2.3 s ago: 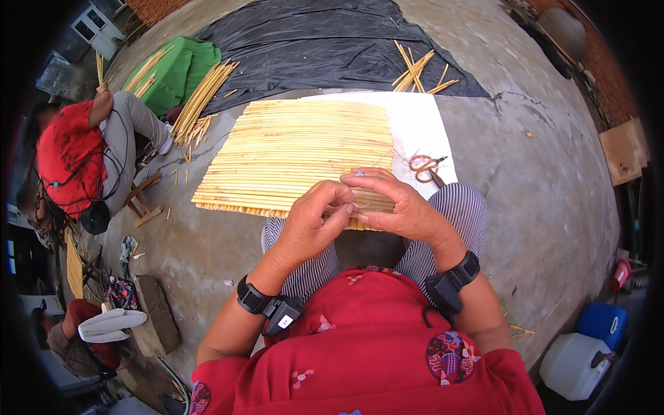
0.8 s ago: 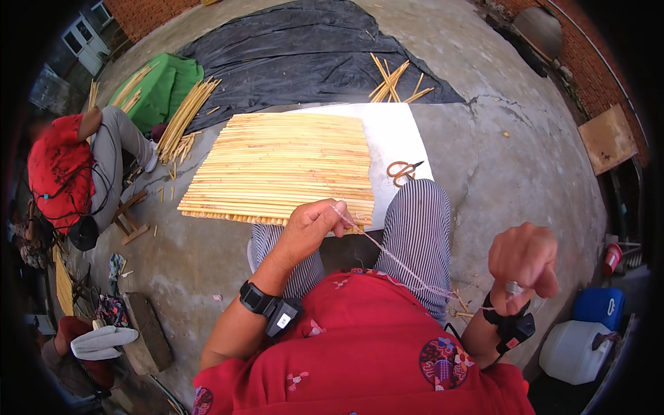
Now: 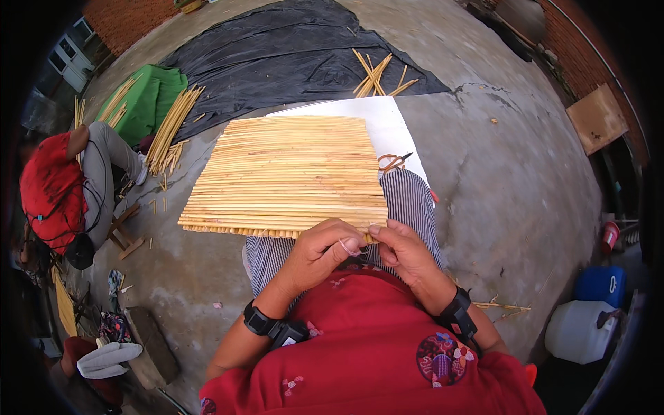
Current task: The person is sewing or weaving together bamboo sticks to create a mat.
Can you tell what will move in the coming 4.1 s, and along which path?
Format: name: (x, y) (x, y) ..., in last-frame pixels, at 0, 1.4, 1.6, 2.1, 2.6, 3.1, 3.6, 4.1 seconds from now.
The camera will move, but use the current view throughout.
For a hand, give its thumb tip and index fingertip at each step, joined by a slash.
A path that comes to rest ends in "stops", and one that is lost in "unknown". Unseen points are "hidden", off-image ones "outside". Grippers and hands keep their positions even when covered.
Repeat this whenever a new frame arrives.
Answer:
bamboo stick mat: (290, 173) (302, 143) (302, 172) (306, 172) (297, 173) stops
pink-white thread with needle: (345, 247) hidden hidden (425, 278) (361, 278) (297, 293) (288, 175) (281, 147)
left hand: (355, 247)/(359, 245) (326, 198)/(324, 161) (358, 227)/(375, 202) (346, 245)/(364, 199) (286, 276)/(302, 286) (64, 257)/(66, 266) (57, 165)/(64, 149) (150, 97)/(163, 87)
right hand: (373, 226)/(366, 226) (415, 256)/(392, 253) (424, 291)/(402, 292) (486, 336)/(466, 349) (443, 292)/(424, 285) (524, 276)/(517, 277) (513, 236)/(509, 237) (499, 140)/(499, 144)

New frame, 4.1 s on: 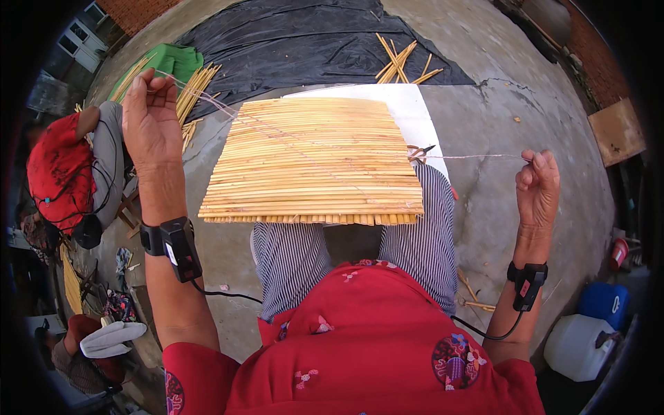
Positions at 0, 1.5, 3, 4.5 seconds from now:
bamboo stick mat: (314, 160) (329, 164) (321, 170) (320, 174)
pink-white thread with needle: (301, 137) (349, 169) (351, 171) (339, 176)
left hand: (157, 78)/(172, 66) (336, 227)/(343, 213) (347, 233)/(358, 237) (348, 231)/(358, 239)
right hand: (532, 150)/(532, 154) (382, 225)/(383, 222) (393, 251)/(381, 244) (389, 243)/(383, 244)

